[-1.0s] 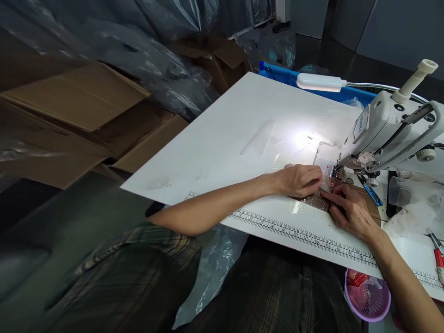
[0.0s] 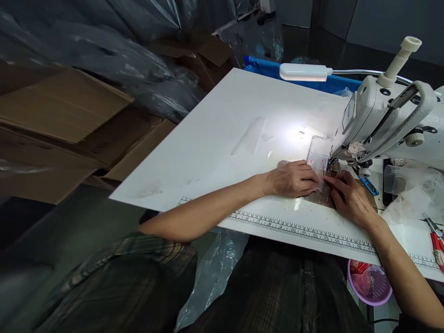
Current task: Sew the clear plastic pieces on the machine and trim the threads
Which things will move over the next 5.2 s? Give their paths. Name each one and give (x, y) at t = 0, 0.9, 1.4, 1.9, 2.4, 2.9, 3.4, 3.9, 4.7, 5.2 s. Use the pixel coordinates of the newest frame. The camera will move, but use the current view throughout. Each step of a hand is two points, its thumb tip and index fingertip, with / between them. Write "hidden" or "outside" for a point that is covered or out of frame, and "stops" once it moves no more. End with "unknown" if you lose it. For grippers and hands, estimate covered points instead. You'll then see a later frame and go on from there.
translucent sheer piece with sewn edge: (318, 172) (318, 171) (318, 171) (318, 171) (318, 171) (317, 173) (318, 172) (320, 168) (322, 167) (323, 164)
left hand: (316, 188)/(315, 189) (315, 188)/(312, 189) (315, 189)/(313, 191) (315, 190)/(312, 192) (315, 190)/(312, 192) (314, 189)/(315, 179) (314, 190)/(316, 180) (318, 177)/(319, 172) (322, 174)/(327, 169) (323, 176)/(325, 173)
right hand: (333, 188)/(320, 178) (332, 189)/(320, 178) (329, 194)/(316, 187) (330, 190)/(319, 179) (329, 196)/(316, 187) (330, 197)/(315, 188) (329, 196)/(315, 188) (330, 195)/(317, 185) (331, 190)/(321, 180) (332, 190)/(321, 179)

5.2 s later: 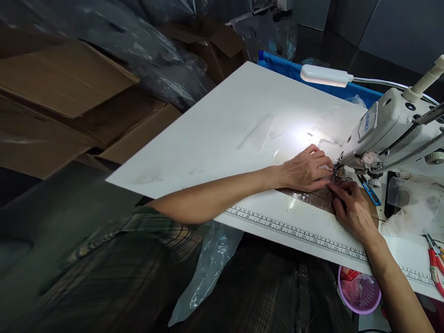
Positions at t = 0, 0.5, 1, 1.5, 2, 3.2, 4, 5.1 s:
translucent sheer piece with sewn edge: (329, 168) (326, 164) (328, 164) (329, 162) (328, 161) (328, 152) (328, 158) (313, 196)
left hand: (328, 181)/(329, 178) (319, 191)/(323, 194) (321, 194)/(320, 191) (319, 193)/(319, 193) (319, 193)/(322, 189) (323, 192)/(327, 173) (325, 155)/(334, 153) (329, 192)/(310, 190)
right hand: (336, 195)/(324, 184) (336, 195)/(325, 184) (337, 195)/(326, 184) (335, 194)/(326, 184) (335, 192)/(327, 179) (354, 184)/(353, 177) (350, 214)/(348, 203) (337, 217)/(337, 177)

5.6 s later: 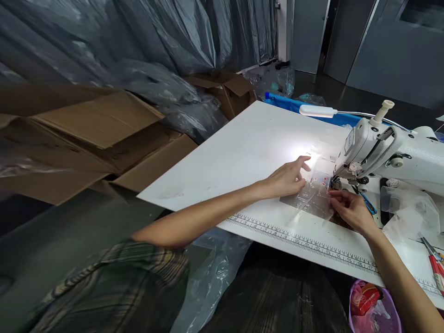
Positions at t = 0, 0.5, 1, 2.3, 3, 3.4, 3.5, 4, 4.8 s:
translucent sheer piece with sewn edge: (312, 188) (319, 181) (319, 190) (321, 191) (322, 188) stops
left hand: (303, 179)/(312, 161) (328, 164)/(331, 165) (319, 201)/(324, 190) (320, 198)/(318, 202) (320, 197)/(319, 201) (320, 197)/(315, 199) (320, 196)/(314, 199) (320, 197)/(315, 200) (320, 190)/(316, 191)
right hand: (328, 199)/(326, 195) (329, 203)/(328, 195) (330, 199)/(330, 199) (330, 201)/(320, 191) (329, 202)/(320, 192) (331, 201)/(321, 190) (330, 201)/(321, 191) (333, 199)/(323, 189) (330, 210)/(320, 201)

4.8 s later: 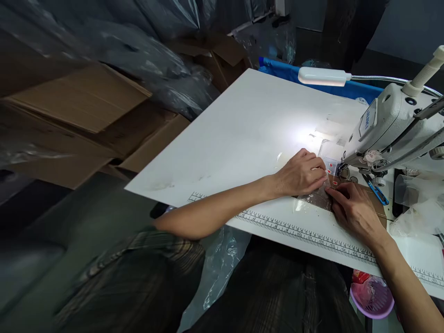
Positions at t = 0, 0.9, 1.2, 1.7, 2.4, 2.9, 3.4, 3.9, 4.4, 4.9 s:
translucent sheer piece with sewn edge: (326, 176) (330, 171) (331, 170) (332, 166) (333, 164) (332, 158) (332, 159) (332, 162) (332, 160) (331, 157)
left hand: (326, 179)/(321, 179) (330, 179)/(335, 173) (329, 180)/(334, 174) (330, 181)/(334, 174) (331, 181)/(335, 173) (334, 183)/(332, 172) (331, 182)/(334, 171) (328, 187)/(327, 190) (326, 191)/(324, 191) (324, 191)/(325, 190)
right hand: (335, 200)/(324, 189) (338, 196)/(329, 183) (337, 197)/(328, 184) (338, 197)/(329, 184) (340, 194)/(331, 184) (340, 195)/(331, 184) (340, 194)/(331, 184) (341, 192)/(331, 183) (341, 194)/(332, 182) (341, 194)/(331, 179)

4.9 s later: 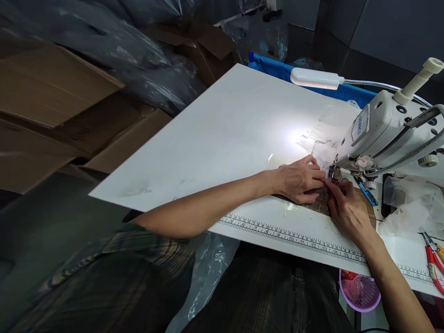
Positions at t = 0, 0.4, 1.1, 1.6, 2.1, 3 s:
translucent sheer piece with sewn edge: (324, 159) (323, 158) (322, 154) (321, 150) (323, 155) (312, 171)
left hand: (317, 194)/(317, 193) (317, 193)/(321, 188) (319, 192)/(324, 178) (321, 189)/(326, 173) (325, 188)/(326, 164) (312, 191)/(312, 173)
right hand: (333, 196)/(324, 181) (332, 193)/(326, 179) (339, 189)/(331, 185) (352, 191)/(347, 182) (358, 205)/(354, 192) (334, 191)/(334, 182)

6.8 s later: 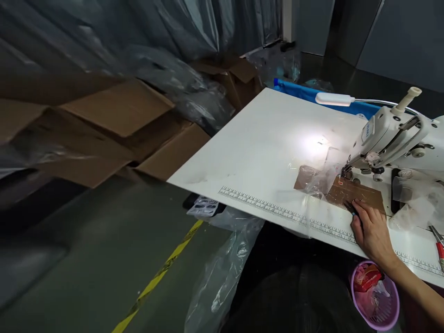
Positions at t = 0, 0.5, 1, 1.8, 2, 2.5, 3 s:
translucent sheer piece with sewn edge: (318, 182) (318, 182) (318, 182) (324, 197) (330, 197) (320, 178) (323, 187)
blue thread snips: (352, 209) (352, 209) (365, 220) stops
translucent sheer piece: (418, 200) (418, 200) (418, 200) (418, 200) (418, 200) (418, 201) (420, 225)
right hand: (353, 215)/(348, 201) (353, 214)/(349, 200) (323, 210)/(319, 207) (345, 203)/(343, 196) (348, 203)/(345, 196) (441, 210)/(443, 208) outside/(441, 245)

